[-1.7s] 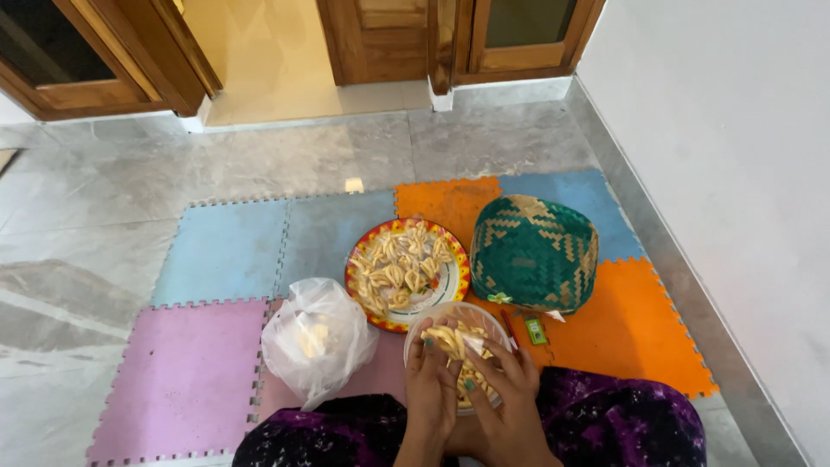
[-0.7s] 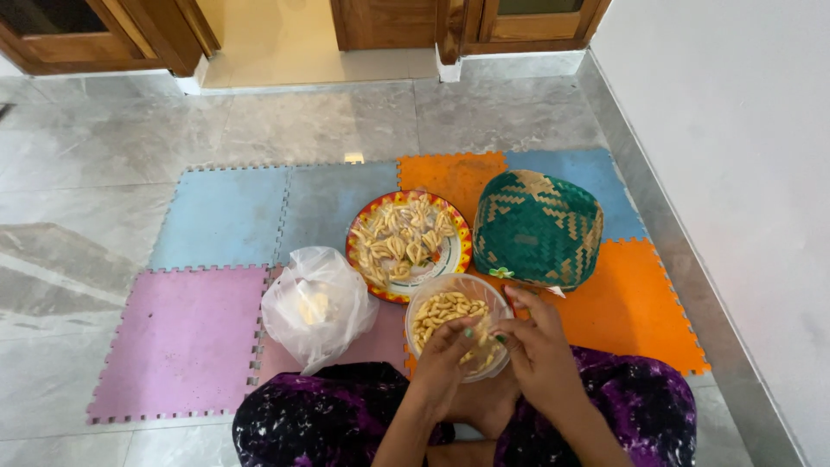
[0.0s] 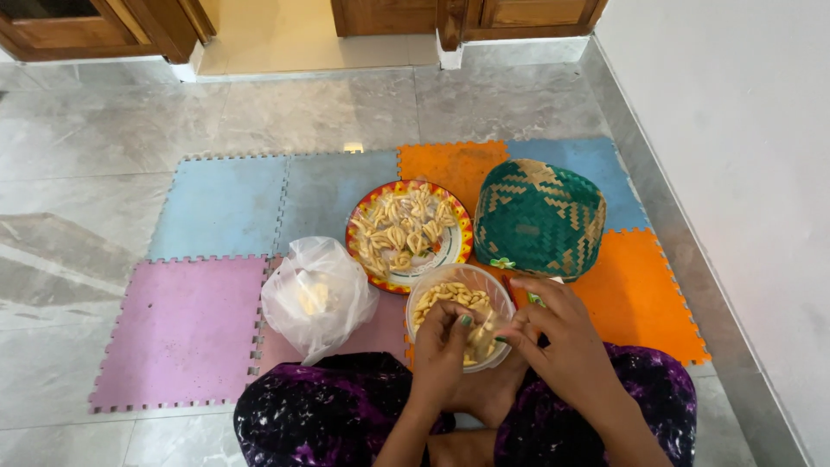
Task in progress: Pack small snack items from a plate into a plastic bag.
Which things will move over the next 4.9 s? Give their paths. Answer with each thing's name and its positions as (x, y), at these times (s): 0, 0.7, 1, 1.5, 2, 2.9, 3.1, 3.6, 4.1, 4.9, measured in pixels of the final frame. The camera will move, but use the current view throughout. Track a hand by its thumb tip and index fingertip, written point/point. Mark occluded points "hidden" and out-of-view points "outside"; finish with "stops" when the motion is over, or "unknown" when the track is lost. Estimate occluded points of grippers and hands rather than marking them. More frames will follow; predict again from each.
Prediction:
small clear packet of snacks: (480, 335) (486, 333) (486, 334) (475, 326) (469, 319) (472, 326) (471, 326) (479, 326) (481, 339) (481, 343)
left hand: (466, 315)/(471, 319) (480, 322)/(486, 320) (476, 327)/(486, 324) (488, 339)/(494, 338) (459, 323)/(430, 282) (459, 322)/(453, 297) (452, 317)/(447, 295) (461, 328)/(469, 311) (475, 327)/(484, 328) (470, 321)/(479, 322)
right hand: (499, 333)/(519, 338) (503, 347)/(504, 334) (501, 347)/(497, 324) (507, 342)/(498, 329) (494, 345)/(486, 321) (490, 340)/(488, 326) (498, 348)/(486, 319) (502, 341)/(481, 323) (491, 352)/(493, 335) (499, 334)/(503, 335)

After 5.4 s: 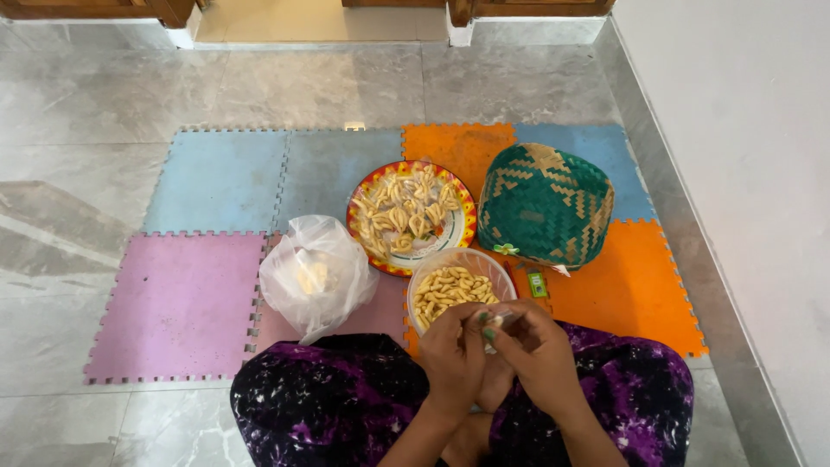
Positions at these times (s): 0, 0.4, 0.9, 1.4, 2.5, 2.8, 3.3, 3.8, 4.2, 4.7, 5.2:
small clear packet of snacks: (489, 330) (481, 327) (482, 328) (482, 329) (475, 319) (440, 305) (436, 305) (436, 302) (443, 305) (462, 312) (470, 327)
red stapler: (510, 274) (510, 274) (510, 274) (510, 274) (510, 274) (510, 274) (526, 278) (540, 282) (550, 285) (535, 304) (521, 320)
left hand: (475, 313)/(481, 310) (466, 308)/(475, 311) (476, 305)/(483, 305) (480, 310)/(486, 302) (470, 304)/(468, 305) (429, 295)/(429, 298) (426, 294)/(423, 298) (422, 293)/(421, 298) (426, 295)/(425, 295) (447, 303)/(443, 305) (457, 319)/(456, 316)
right hand: (491, 329)/(491, 311) (503, 318)/(502, 313) (504, 313)/(503, 312) (492, 312)/(492, 313) (507, 306)/(504, 302) (587, 276)/(586, 274) (491, 282)/(501, 258) (497, 270)/(499, 261) (552, 271)/(540, 267) (542, 323)/(523, 280) (517, 334)/(492, 299)

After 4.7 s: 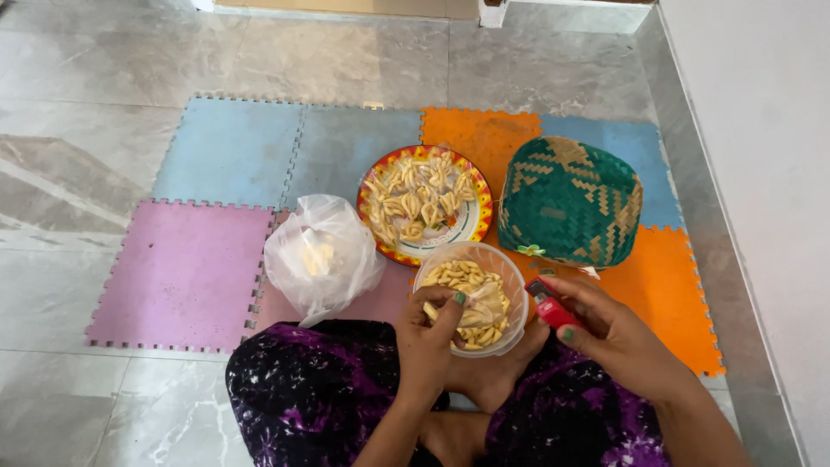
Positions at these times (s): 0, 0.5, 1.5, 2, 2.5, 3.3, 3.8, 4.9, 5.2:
small clear packet of snacks: (473, 309) (481, 324) (477, 322) (480, 319) (480, 322) (478, 323) (475, 309) stops
red stapler: (555, 309) (540, 325) (532, 317) (543, 329) (534, 329) (530, 327) (530, 340) (525, 327) (538, 327)
left hand: (459, 298)/(455, 299) (467, 315)/(467, 312) (469, 317)/(469, 314) (464, 314)/(464, 313) (469, 314)/(468, 313) (468, 312)/(466, 306) (457, 306)/(457, 306) (460, 303)/(459, 303) (472, 311)/(474, 303)
right hand: (558, 328)/(541, 280) (531, 338)/(507, 298) (527, 325)/(509, 300) (534, 355)/(509, 302) (524, 347)/(505, 308) (519, 345)/(507, 313) (522, 367)/(501, 313) (519, 339)/(502, 312) (529, 336)/(508, 309)

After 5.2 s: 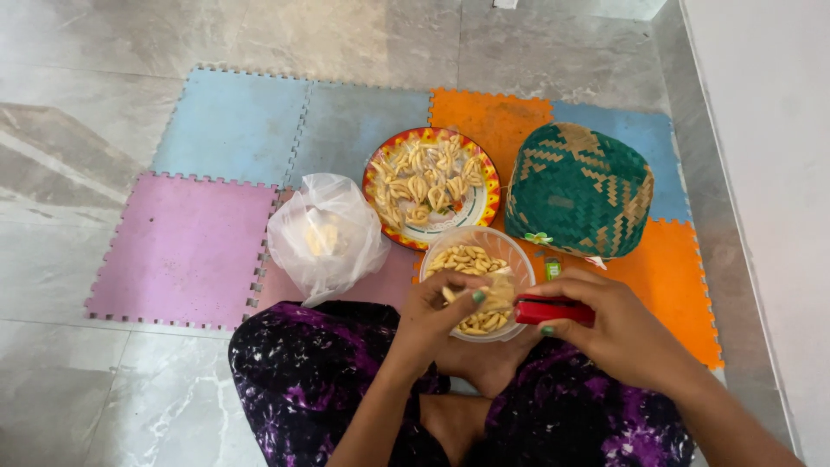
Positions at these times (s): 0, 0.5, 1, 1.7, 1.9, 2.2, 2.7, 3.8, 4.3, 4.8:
small clear packet of snacks: (486, 294) (463, 274) (450, 265) (429, 264) (414, 258) (395, 226) (423, 218) (426, 206) (426, 203) (415, 215)
red stapler: (551, 311) (589, 247) (530, 251) hidden hidden hidden (529, 270) stops
left hand: (482, 295)/(484, 286) (461, 282)/(461, 264) (446, 270)/(438, 272) (429, 268)/(421, 270) (408, 263)/(405, 259) (388, 230)/(384, 232) (421, 214)/(419, 218) (418, 213)/(409, 206) (417, 207)/(406, 193) (362, 172)/(351, 158)
right hand: (540, 321)/(519, 294) (578, 262)/(586, 220) (526, 264)/(530, 255) (517, 264)/(532, 257) (515, 269)/(534, 252) (517, 270)/(532, 251) (508, 348)/(493, 328) (485, 353)/(475, 335) (484, 354)/(475, 337) (494, 352)/(489, 334)

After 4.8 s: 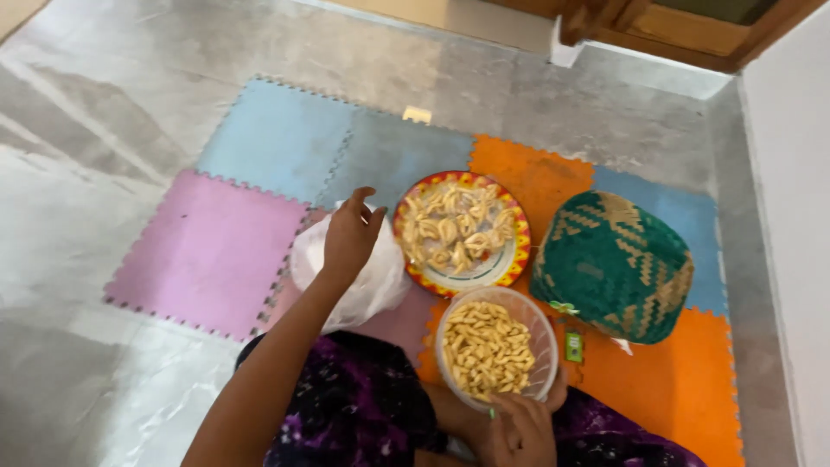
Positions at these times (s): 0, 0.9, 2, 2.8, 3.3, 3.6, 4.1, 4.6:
small empty clear plastic bag: hidden hidden (444, 348) (490, 405) (488, 395) (497, 394) (516, 403) (516, 397)
left hand: (383, 210)/(374, 193) (328, 274)/(313, 259) (441, 355)/(423, 351) (480, 443)/(449, 420) (483, 410)/(473, 353) (500, 428)/(490, 380) (512, 416)/(504, 413) (513, 408)/(502, 407)
right hand: (496, 416)/(493, 395) (487, 410)/(475, 392) (517, 399)/(522, 366) (499, 419)/(494, 423) (506, 407)/(516, 428) (508, 408)/(527, 438) (515, 416)/(534, 448) (515, 421)/(521, 407)

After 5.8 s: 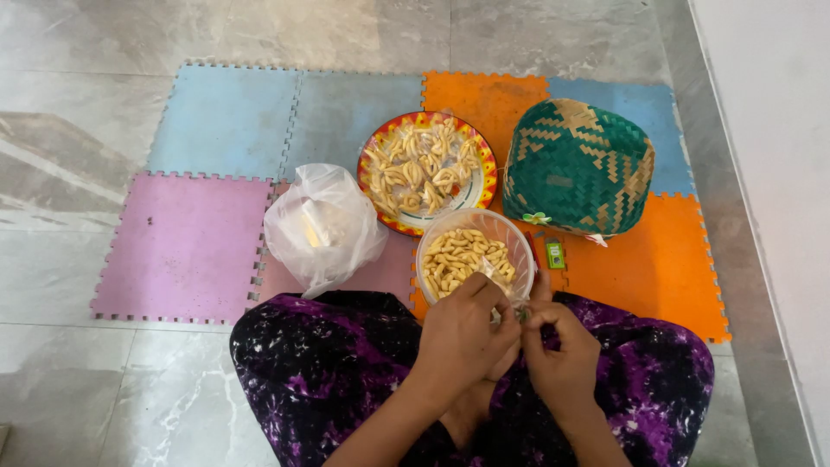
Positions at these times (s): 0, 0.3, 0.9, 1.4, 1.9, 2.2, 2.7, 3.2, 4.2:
small empty clear plastic bag: (499, 285) (483, 279) (527, 298) (519, 303) (509, 300) (494, 309) (423, 275) (413, 274) (414, 279)
left hand: (511, 311)/(499, 314) (506, 305)/(500, 309) (519, 334)/(490, 251) (522, 325)/(512, 252) (493, 295)/(494, 252) (473, 301)/(476, 274) (395, 271)/(398, 247) (388, 269)/(390, 245) (391, 273)/(398, 251)
right hand: (525, 315)/(528, 318) (517, 328)/(512, 306) (567, 310)/(522, 290) (538, 331)/(509, 299) (497, 346)/(501, 292) (483, 348)/(483, 309) (509, 291)/(516, 252) (464, 250)/(453, 246) (462, 247)/(460, 245)

